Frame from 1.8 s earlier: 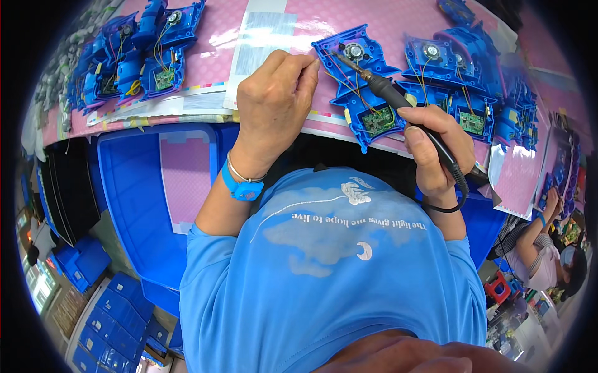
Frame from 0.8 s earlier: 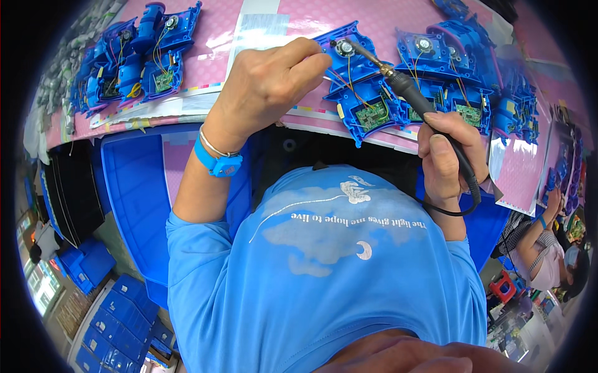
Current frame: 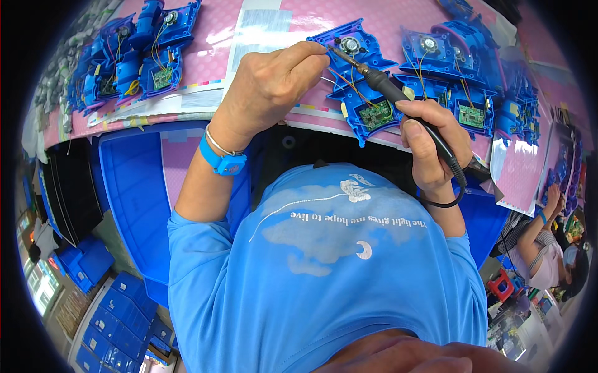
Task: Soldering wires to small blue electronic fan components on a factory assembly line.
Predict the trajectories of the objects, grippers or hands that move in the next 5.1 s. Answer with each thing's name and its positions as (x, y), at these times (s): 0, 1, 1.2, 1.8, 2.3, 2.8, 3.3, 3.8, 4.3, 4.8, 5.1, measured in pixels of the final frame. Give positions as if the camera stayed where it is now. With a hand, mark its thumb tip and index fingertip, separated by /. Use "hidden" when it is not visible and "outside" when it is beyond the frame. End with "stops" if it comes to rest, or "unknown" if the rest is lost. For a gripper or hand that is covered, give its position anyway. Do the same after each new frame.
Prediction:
black soldering iron: (392, 93) (406, 97) (409, 98) (415, 100) (417, 101) (408, 102) (406, 99) (415, 101) (422, 100) (464, 100) (471, 107)
blue plastic housing with circuit board: (360, 81) (360, 81) (360, 81) (360, 81) (360, 81) (360, 81) (360, 81) (360, 81) (360, 81) (353, 52) outside
thin silver solder wire: (329, 80) (324, 78) (328, 91) (343, 87) (339, 83) (340, 90) (344, 88) (343, 86) (337, 95) hidden hidden
left hand: (315, 71)/(323, 59) (313, 69)/(323, 58) (321, 81)/(330, 67) (333, 84)/(335, 73) (334, 82)/(334, 70) (327, 76)/(339, 66) (328, 75)/(340, 64) (330, 75)/(336, 65) (331, 88)/(342, 79) (314, 61)/(340, 54) outside
right hand: (412, 125)/(404, 99) (423, 136)/(420, 112) (424, 136)/(424, 116) (433, 139)/(431, 115) (434, 142)/(431, 118) (428, 139)/(424, 113) (421, 137)/(420, 116) (430, 142)/(428, 120) (437, 142)/(437, 120) (477, 148)/(478, 124) (484, 151)/(484, 128)

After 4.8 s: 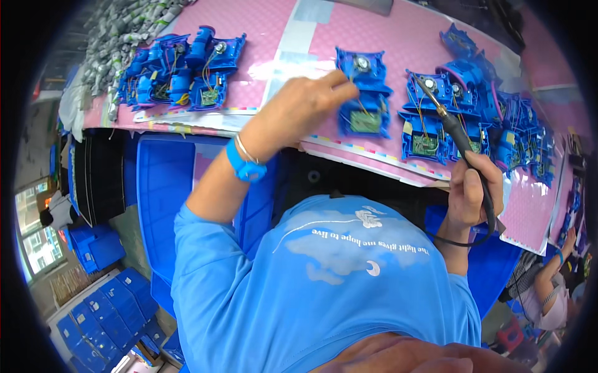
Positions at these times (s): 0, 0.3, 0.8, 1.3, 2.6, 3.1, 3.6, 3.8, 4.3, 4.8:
black soldering iron: (455, 131) (465, 137) (477, 128) (454, 125) (411, 137) (399, 145) (393, 147) (392, 145) (394, 144) (384, 141)
blue plastic housing with circuit board: (363, 92) (289, 1) (276, 2) (276, 2) hidden hidden hidden hidden hidden hidden
blue plastic housing with circuit board: (426, 115) (426, 115) (426, 115) (387, 120) (363, 124) stops
thin silver solder wire: hidden hidden hidden hidden (303, 128) (330, 107) (333, 107) (333, 107) (325, 108) (324, 110)
left hand: (331, 100)/(352, 94) (273, 4)/(277, 2) (385, 110)/(404, 108) (360, 136)/(378, 129) (316, 140)/(323, 124) (320, 114)/(317, 97) (324, 114)/(320, 101) (326, 114)/(322, 101) (315, 118)/(313, 101) (314, 119)/(313, 101)
right hand: (469, 174)/(469, 151) (478, 178)/(478, 156) (490, 167)/(490, 145) (451, 162)/(450, 144) (425, 189)/(423, 161) (417, 188)/(410, 166) (412, 185)/(403, 164) (409, 183)/(402, 162) (413, 184)/(407, 162) (403, 174)/(394, 154)

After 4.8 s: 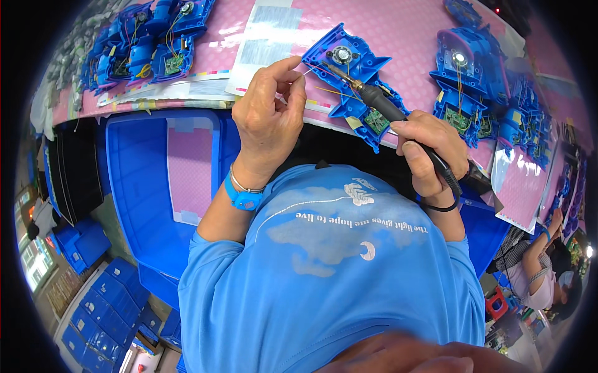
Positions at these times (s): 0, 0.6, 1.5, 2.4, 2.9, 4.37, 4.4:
black soldering iron: (385, 107) (384, 106) (404, 109) (391, 106) (394, 108) (407, 114) (407, 114)
thin silver solder wire: (311, 70) (301, 68) (321, 94) (319, 96) (317, 98) hidden hidden
left hand: (298, 80)/(298, 60) (297, 77)/(283, 50) (315, 83)/(326, 73) (310, 87)/(317, 77) (304, 89)/(320, 76) (327, 98)/(342, 86) (328, 99)/(343, 87)
right hand: (406, 146)/(396, 123) (407, 145)/(398, 122) (427, 157)/(420, 128) (413, 150)/(404, 122) (417, 154)/(409, 128) (428, 159)/(422, 132) (427, 159)/(422, 132)

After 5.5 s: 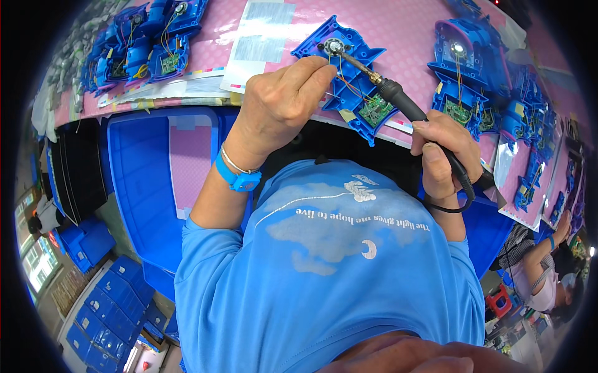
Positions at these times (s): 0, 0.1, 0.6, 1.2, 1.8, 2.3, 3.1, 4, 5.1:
black soldering iron: (404, 104) (404, 104) (413, 99) (478, 110) (508, 111) (484, 104) (417, 66) (413, 57) (408, 94)
blue plastic housing with circuit board: (351, 79) (351, 79) (351, 79) outside outside outside hidden hidden hidden
blue plastic housing with circuit board: (458, 81) (458, 81) (458, 81) (458, 81) (458, 81) (387, 72) (367, 74) stops
thin silver solder wire: (332, 95) (332, 95) (322, 119) hidden hidden hidden hidden hidden (329, 44)
left hand: (321, 81)/(330, 68) (321, 82)/(332, 69) (322, 110)/(337, 94) outside (400, 61)/(424, 59) (354, 95)/(370, 87) (339, 63)/(341, 44) (373, 118)/(376, 61) (330, 47)/(331, 20)
right hand: (425, 151)/(419, 121) (426, 151)/(420, 121) (434, 149)/(428, 119) (486, 163)/(487, 132) (510, 158)/(515, 132) (478, 142)/(481, 119) (396, 93)/(403, 72) (381, 96)/(398, 75) (425, 137)/(420, 112)

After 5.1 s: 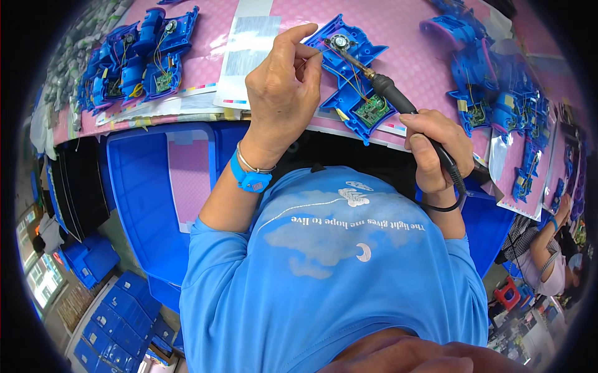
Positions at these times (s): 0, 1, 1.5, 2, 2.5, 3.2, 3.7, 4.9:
black soldering iron: (395, 97) (408, 94) (381, 89) (379, 89) (415, 86) (416, 90) (389, 91) (391, 90)
thin silver solder wire: (315, 54) (302, 51) (310, 54) (315, 52) hidden hidden (319, 83) (314, 83)
left hand: (316, 57)/(314, 30) (295, 57)/(280, 28) (302, 60)/(293, 31) (310, 55)/(303, 26) (322, 56)/(323, 51) (330, 65)/(339, 56) (315, 76)/(319, 65) (313, 74)/(319, 65)
right hand: (414, 138)/(407, 113) (422, 145)/(418, 123) (402, 125)/(393, 103) (402, 125)/(392, 103) (433, 140)/(430, 114) (436, 139)/(431, 115) (409, 129)/(402, 107) (410, 131)/(405, 110)

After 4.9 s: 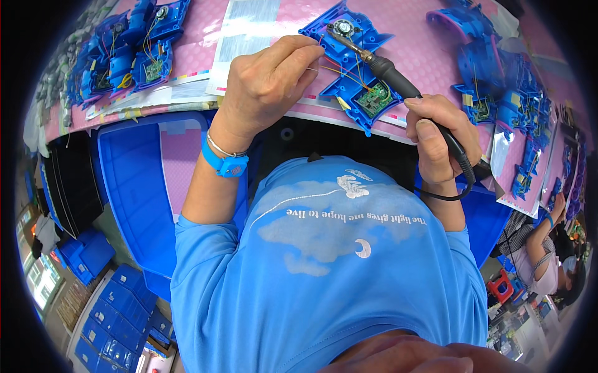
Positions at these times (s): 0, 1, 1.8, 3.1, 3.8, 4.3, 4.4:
black soldering iron: (397, 80) (404, 83) (414, 85) (397, 82) (459, 89) (465, 85) (466, 83)
blue plastic housing with circuit board: (357, 67) (357, 67) (357, 67) (357, 67) (357, 67) outside outside
thin silver solder wire: (314, 70) hidden (332, 75) hidden hidden hidden hidden
left hand: (313, 61)/(320, 51) (333, 62)/(339, 50) (331, 60)/(337, 50) (366, 157)/(417, 144) (317, 102)/(347, 86) outside outside
right hand: (416, 124)/(411, 102) (422, 125)/(418, 104) (428, 132)/(426, 108) (387, 127)/(389, 102) (451, 118)/(455, 102) (462, 124)/(464, 104) (465, 125)/(465, 104)

